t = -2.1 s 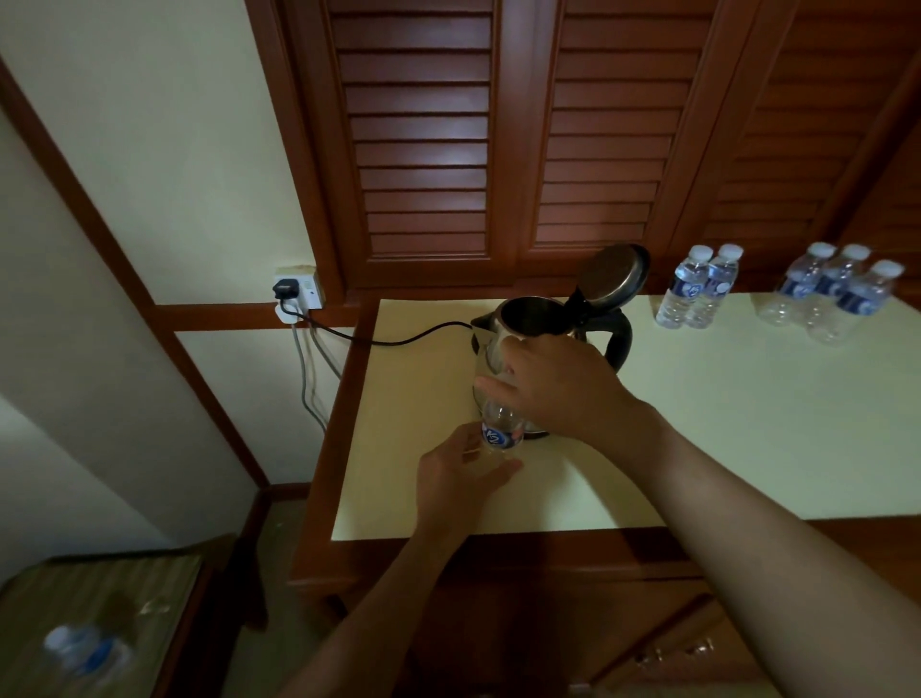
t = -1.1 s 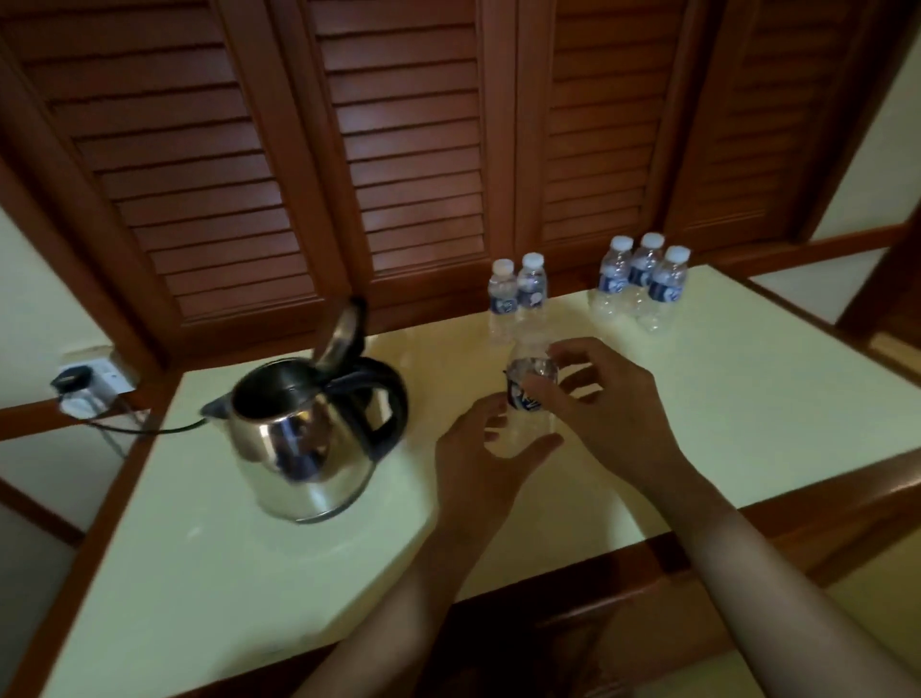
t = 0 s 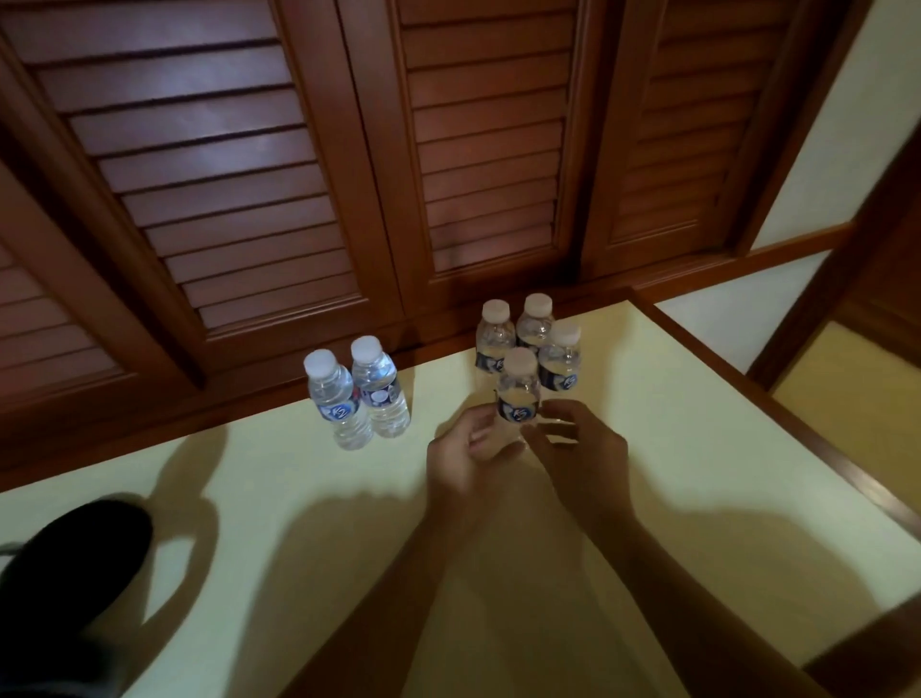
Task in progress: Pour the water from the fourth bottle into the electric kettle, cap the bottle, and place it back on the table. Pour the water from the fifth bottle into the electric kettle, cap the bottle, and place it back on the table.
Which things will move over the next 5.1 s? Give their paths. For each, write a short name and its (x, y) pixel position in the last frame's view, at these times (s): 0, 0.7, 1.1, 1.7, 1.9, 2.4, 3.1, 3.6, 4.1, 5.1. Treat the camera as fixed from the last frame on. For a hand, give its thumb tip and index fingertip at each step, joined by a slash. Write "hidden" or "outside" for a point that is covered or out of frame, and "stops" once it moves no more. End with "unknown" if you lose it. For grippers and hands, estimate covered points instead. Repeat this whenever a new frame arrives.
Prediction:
small clear water bottle with blue label: (380, 390) (380, 390) (380, 390) (377, 390) (378, 390) (396, 408) (387, 529) outside outside outside
white bottle cap: (366, 348) (366, 348) (366, 348) (363, 349) (366, 349) (385, 367) (374, 474) outside outside outside
left hand: (523, 445)/(503, 412) (510, 431)/(490, 404) (485, 486)/(461, 452) (428, 518)/(376, 461) (429, 516)/(377, 461) (431, 516)/(365, 456) (422, 596)/(379, 557) outside outside outside
right hand: (526, 430)/(541, 411) (534, 424)/(534, 416) (521, 448)/(524, 450) (355, 397)/(377, 354) (358, 396)/(371, 365) (372, 410)/(395, 384) (344, 561)/(379, 506) outside outside outside

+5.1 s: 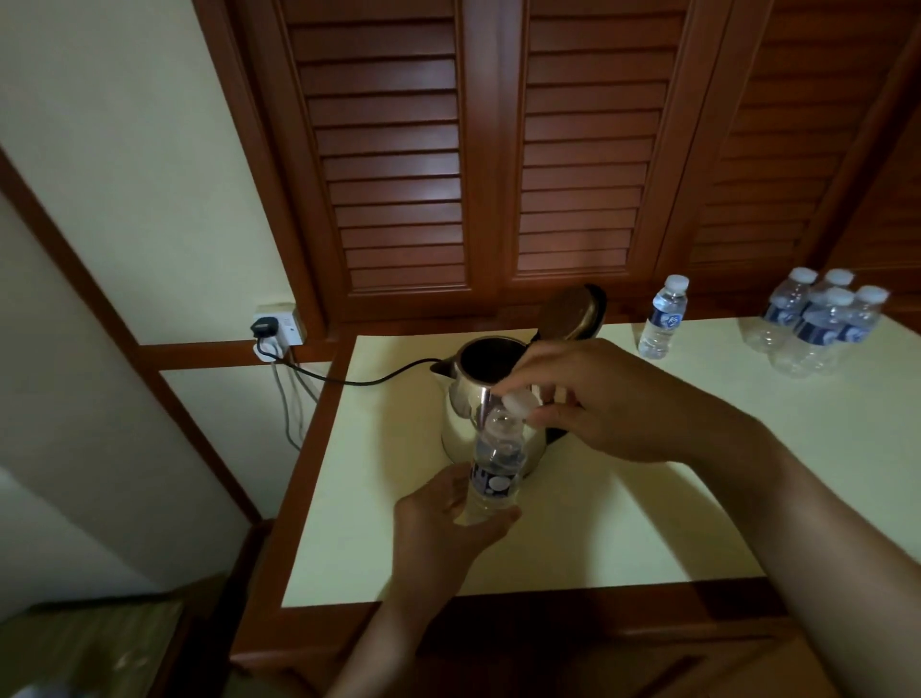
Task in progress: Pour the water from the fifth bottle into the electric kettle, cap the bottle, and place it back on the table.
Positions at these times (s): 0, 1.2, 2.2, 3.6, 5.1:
small clear water bottle with blue label: (495, 475) (408, 373) (427, 352) (419, 339) (442, 315)
white bottle cap: (520, 402) (570, 494) stops
left hand: (513, 519)/(490, 470) (429, 418)/(401, 377) (404, 379)/(401, 330) (386, 366)/(394, 312) (407, 316)/(424, 275)
right hand: (525, 412)/(493, 395) (558, 503)/(562, 478) (559, 502)/(564, 487) (559, 500)/(562, 484) (562, 499)/(564, 479)

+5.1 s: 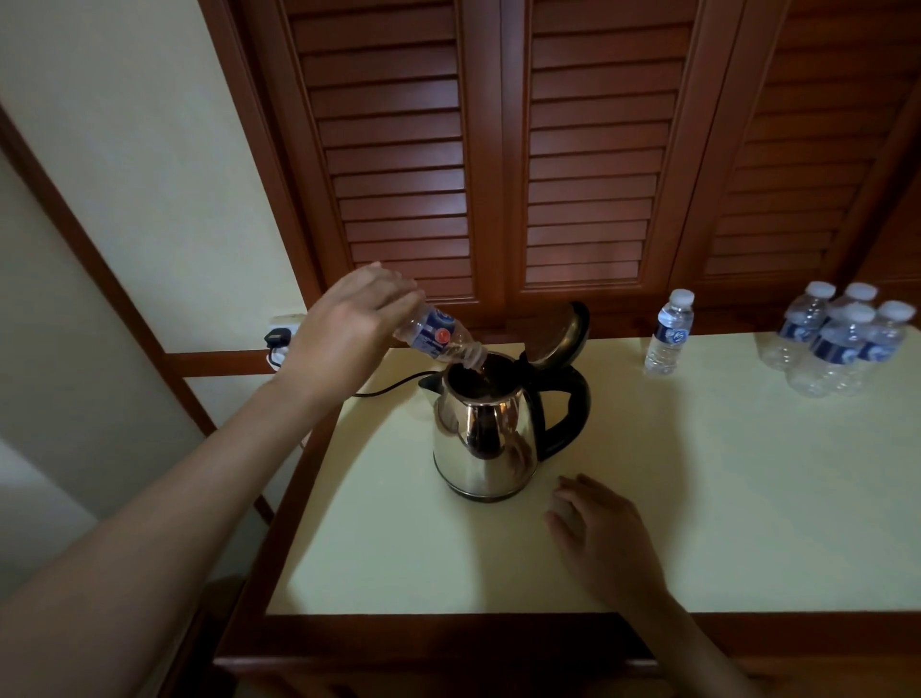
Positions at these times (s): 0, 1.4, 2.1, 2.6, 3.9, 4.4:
small clear water bottle with blue label: (429, 331) (399, 440) (431, 493) (435, 494) (445, 498) (447, 503)
white bottle cap: (564, 511) (562, 511) (549, 511) (442, 433) (432, 452) (434, 457)
left hand: (392, 332)/(408, 292) (414, 477)/(381, 436) (464, 523)/(432, 493) (458, 537)/(422, 468) (469, 534)/(434, 523) (472, 535)/(444, 505)
right hand: (551, 518)/(555, 498) (551, 521)/(555, 494) (536, 520)/(547, 504) (439, 449)/(443, 417) (427, 466)/(440, 441) (407, 462)/(457, 449)

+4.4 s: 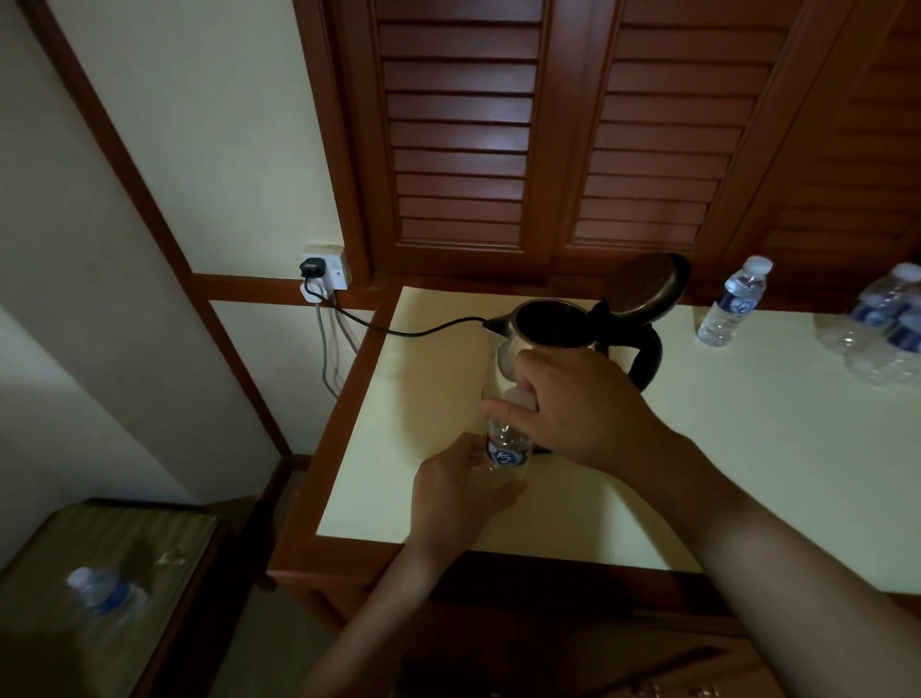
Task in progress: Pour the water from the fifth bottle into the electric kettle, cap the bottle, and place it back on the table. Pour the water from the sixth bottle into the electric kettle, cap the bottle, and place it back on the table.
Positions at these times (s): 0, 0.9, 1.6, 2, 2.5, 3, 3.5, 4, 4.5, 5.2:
small clear water bottle with blue label: (507, 448) (595, 450) (892, 418) outside outside stops
small clear water bottle with blue label: (734, 302) (734, 302) (734, 302) (734, 302) (734, 302) (734, 302) (732, 303) (776, 340) (712, 404) (524, 431)
white bottle cap: (518, 399) (626, 400) outside outside outside outside outside outside outside hidden
white bottle cap: (758, 265) (758, 265) (758, 265) (758, 265) (758, 265) (758, 265) (749, 265) (798, 300) (755, 353) (561, 378)
left hand: (526, 482)/(497, 450) (615, 515)/(572, 468) (904, 456)/(906, 420) outside outside (755, 377)/(693, 360) (750, 371)/(692, 339) (774, 381)/(720, 349) (749, 455)/(722, 407) (535, 480)/(516, 426)
right hand: (482, 402)/(534, 394) (600, 456)/(625, 404) (910, 453)/outside outside outside (897, 409)/outside (733, 295)/(744, 284) (777, 332)/(794, 321) (748, 378)/(743, 363) (557, 389)/(546, 390)

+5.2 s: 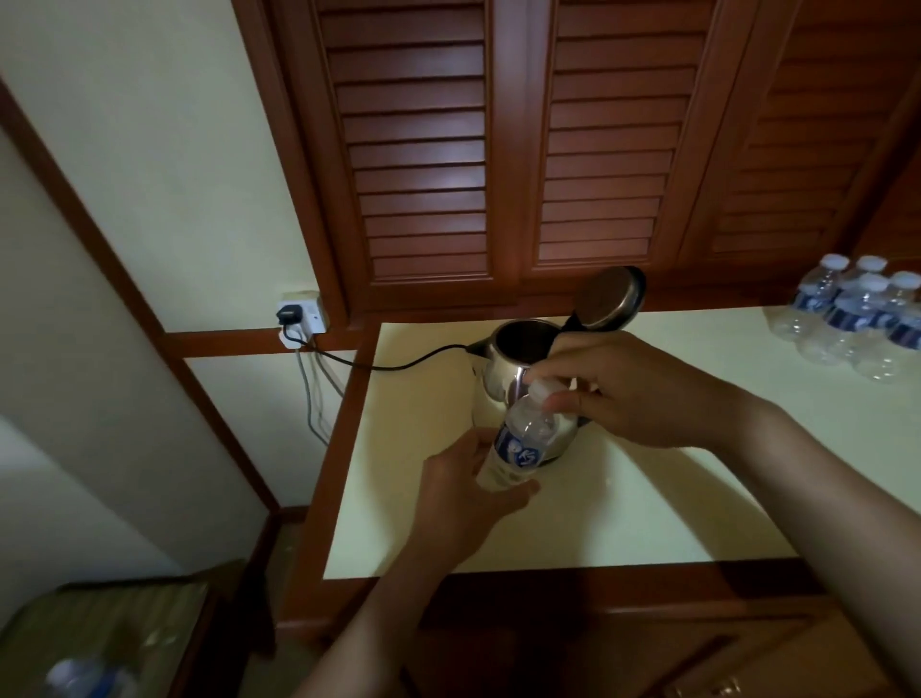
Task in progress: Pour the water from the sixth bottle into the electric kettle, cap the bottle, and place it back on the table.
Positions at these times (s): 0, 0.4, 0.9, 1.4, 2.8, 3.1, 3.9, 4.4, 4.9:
small clear water bottle with blue label: (518, 446) (505, 458) (461, 446) (450, 433) (433, 328) (439, 328) (451, 316) (452, 312) (453, 308)
white bottle cap: (547, 390) (562, 403) (578, 506) (577, 514) (577, 514) hidden hidden hidden hidden
left hand: (534, 492)/(510, 442) (525, 497)/(503, 458) (498, 466)/(466, 441) (487, 450)/(453, 429) (431, 357)/(420, 305) (428, 360)/(427, 309) (428, 337)/(438, 290) (427, 333)/(439, 286) (424, 331)/(441, 280)
right hand: (544, 400)/(534, 402) (567, 422)/(535, 391) (574, 524)/(573, 505) (647, 336)/(639, 362) (612, 478)/(603, 459) (575, 509)/(566, 485) (587, 502)/(573, 480) stops

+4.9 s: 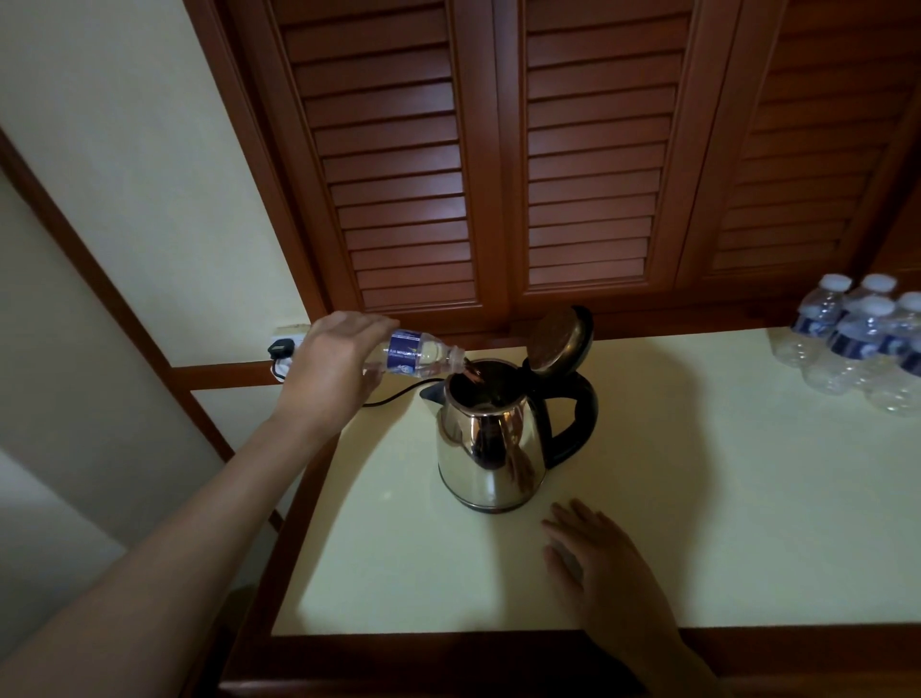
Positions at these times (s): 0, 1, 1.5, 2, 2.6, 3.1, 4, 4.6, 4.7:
small clear water bottle with blue label: (406, 351) (432, 329) (454, 287) (463, 326) (394, 374) (467, 524) (482, 529) (490, 537) (493, 534)
white bottle cap: hidden hidden hidden hidden hidden (518, 489) (469, 484) (469, 494) (471, 492)
left hand: (375, 376)/(389, 325) (405, 331)/(420, 291) (426, 262)/(454, 239) (427, 308)/(467, 282) (414, 402)/(379, 348) (498, 557)/(474, 523) (509, 564)/(487, 525) (513, 574)/(489, 547) (518, 572)/(498, 539)
right hand: (549, 556)/(543, 532) (549, 557)/(543, 531) (550, 559)/(542, 532) (550, 560)/(543, 532) (550, 559)/(550, 531) (506, 502)/(510, 472) (448, 490)/(479, 481) (453, 497)/(487, 490) (456, 495)/(485, 486)

